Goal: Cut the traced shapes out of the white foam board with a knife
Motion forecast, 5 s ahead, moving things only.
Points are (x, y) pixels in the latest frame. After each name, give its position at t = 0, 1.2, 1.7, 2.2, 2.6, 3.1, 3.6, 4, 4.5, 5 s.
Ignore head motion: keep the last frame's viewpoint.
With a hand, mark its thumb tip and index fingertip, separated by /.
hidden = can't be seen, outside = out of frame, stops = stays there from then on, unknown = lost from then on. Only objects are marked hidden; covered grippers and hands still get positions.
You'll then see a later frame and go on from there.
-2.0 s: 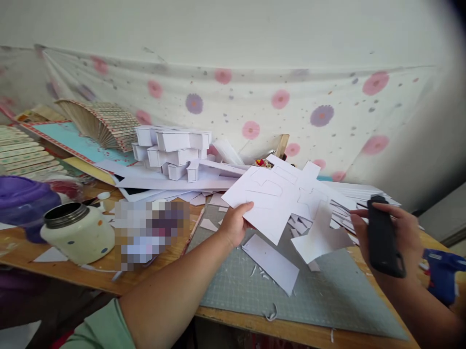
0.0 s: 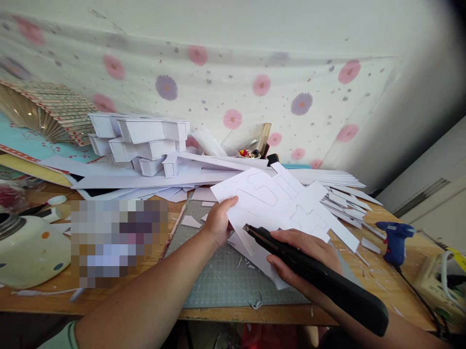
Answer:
white foam board with traced shapes: (280, 204) (275, 203) (274, 202) (272, 200) (273, 198) (277, 206) (277, 205) (278, 206) (276, 204) (273, 201)
black utility knife: (317, 274) (316, 279) (319, 283) (330, 293) (337, 291) (320, 285) (317, 285) (315, 285) (313, 288) (312, 290)
left hand: (239, 198)/(242, 197) (238, 198)/(238, 192) (238, 198)/(237, 190) (227, 191)/(228, 186) (231, 194)/(233, 186) (239, 198)/(241, 190) (238, 198)/(241, 190) (239, 197)/(242, 192) (238, 197)/(241, 189) (236, 195)/(238, 187)
right hand: (272, 255)/(271, 238) (273, 258)/(267, 239) (275, 262)/(268, 245) (278, 278)/(269, 264) (285, 268)/(281, 251) (269, 259)/(267, 242) (270, 258)/(266, 241) (267, 256)/(265, 242) (267, 258)/(263, 240) (267, 261)/(263, 243)

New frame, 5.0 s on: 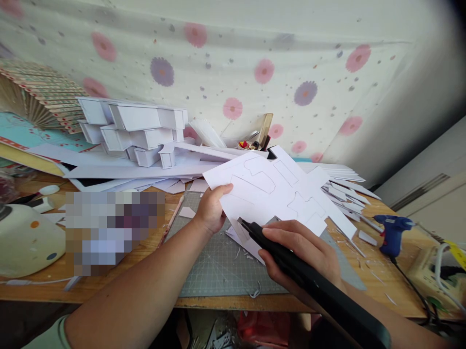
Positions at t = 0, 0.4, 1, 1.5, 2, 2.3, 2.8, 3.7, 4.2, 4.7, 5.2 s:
white foam board with traced shapes: (274, 192) (272, 190) (271, 190) (265, 182) (275, 194) (275, 194) (274, 194) (269, 190) (270, 191) (269, 191) (273, 194)
black utility knife: (313, 281) (315, 284) (315, 288) (318, 295) (321, 285) (317, 285) (316, 290) (315, 291) (322, 296) (310, 276) (323, 275)
left hand: (235, 186)/(237, 178) (233, 185)/(234, 175) (230, 184)/(232, 176) (223, 178)/(224, 170) (236, 187)/(238, 176) (236, 187)/(238, 176) (234, 187)/(236, 176) (230, 185)/(231, 174) (231, 185)/(231, 174) (224, 183)/(226, 176) (235, 187)/(236, 181)
right hand: (267, 252)/(264, 234) (268, 252)/(263, 236) (269, 256)/(263, 240) (275, 268)/(269, 253) (268, 254)/(266, 236) (266, 254)/(263, 236) (266, 256)/(262, 240) (266, 258)/(260, 242) (272, 260)/(263, 245) (270, 260)/(261, 255) (271, 250)/(270, 233)

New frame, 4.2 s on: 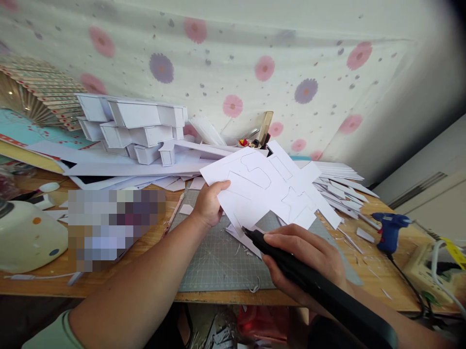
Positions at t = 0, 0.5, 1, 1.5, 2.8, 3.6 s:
white foam board with traced shapes: (269, 188) (268, 187) (272, 191) (275, 193) (275, 192) (282, 213)
black utility knife: (319, 288) (307, 270) (320, 268) (312, 267) (312, 271) (340, 200)
left hand: (230, 182)/(230, 171) (224, 180)/(226, 174) (234, 184)/(236, 178) (237, 186)/(239, 177) (235, 185)/(238, 180) (228, 202)/(231, 194)
right hand: (271, 255)/(262, 240) (269, 255)/(260, 249) (270, 245)/(269, 228) (266, 242)/(264, 226) (265, 244)/(264, 227) (323, 194)/(317, 194)

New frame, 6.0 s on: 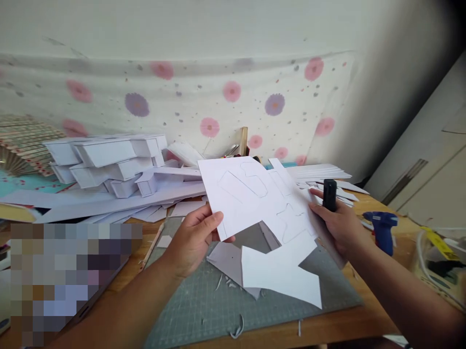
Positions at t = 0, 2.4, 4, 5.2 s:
white foam board with traced shapes: (271, 206) (283, 202) (224, 186) (235, 200)
black utility knife: hidden (347, 197) (391, 190) (304, 280)
small white foam strip: hidden (217, 227) (212, 237) (213, 250)
left hand: (223, 213)/(232, 212) (224, 244)/(226, 237) (206, 207)/(207, 201) (217, 218)/(216, 230)

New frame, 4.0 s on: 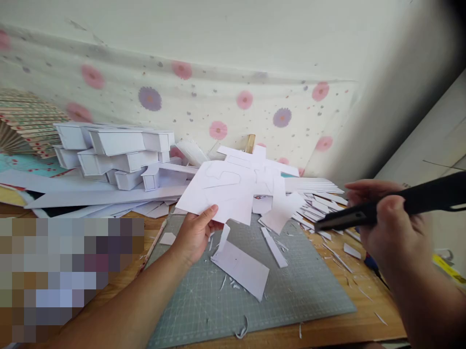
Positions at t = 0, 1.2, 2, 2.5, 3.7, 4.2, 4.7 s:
white foam board with traced shapes: (239, 187) (248, 202) (252, 207) stops
black utility knife: (397, 204) (325, 277) (317, 296) (320, 308) (318, 307) (319, 302) (315, 307)
small white foam strip: (224, 236) (224, 248) hidden hidden hidden hidden hidden
left hand: (222, 206)/(220, 201) (230, 217)/(227, 229) (231, 220)/(229, 236) (237, 224)/(233, 242) (240, 227)/(238, 244) (236, 224)/(233, 241) (237, 225)/(236, 241)
right hand: (373, 197)/(345, 189) (290, 286)/(281, 263) (282, 294)/(270, 273) (282, 293)/(268, 278) (281, 289)/(269, 275) (281, 292)/(270, 274) (277, 287)/(266, 278)

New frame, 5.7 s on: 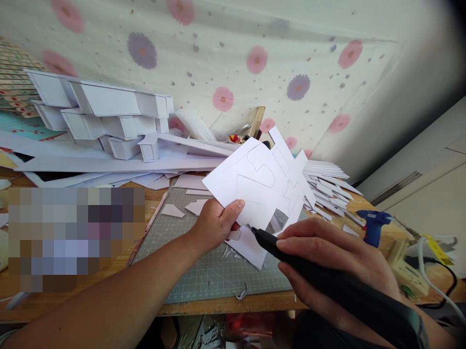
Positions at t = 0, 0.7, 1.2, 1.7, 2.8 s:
white foam board with traced shapes: (262, 179) (259, 164) (254, 156) (231, 235) (236, 234)
black utility knife: (336, 284) (335, 292) (295, 232) (282, 259) (277, 231)
small white foam strip: hidden (226, 224) (223, 230) (245, 344) hidden
left hand: (244, 202)/(240, 220) (233, 191)/(230, 210) (229, 190)/(229, 201) (241, 280)/(249, 324) (236, 215)/(236, 213)
right hand: (287, 262)/(277, 250) (300, 269)/(291, 262) (299, 220)/(285, 204) (284, 243)/(280, 245) (281, 233)/(282, 235)

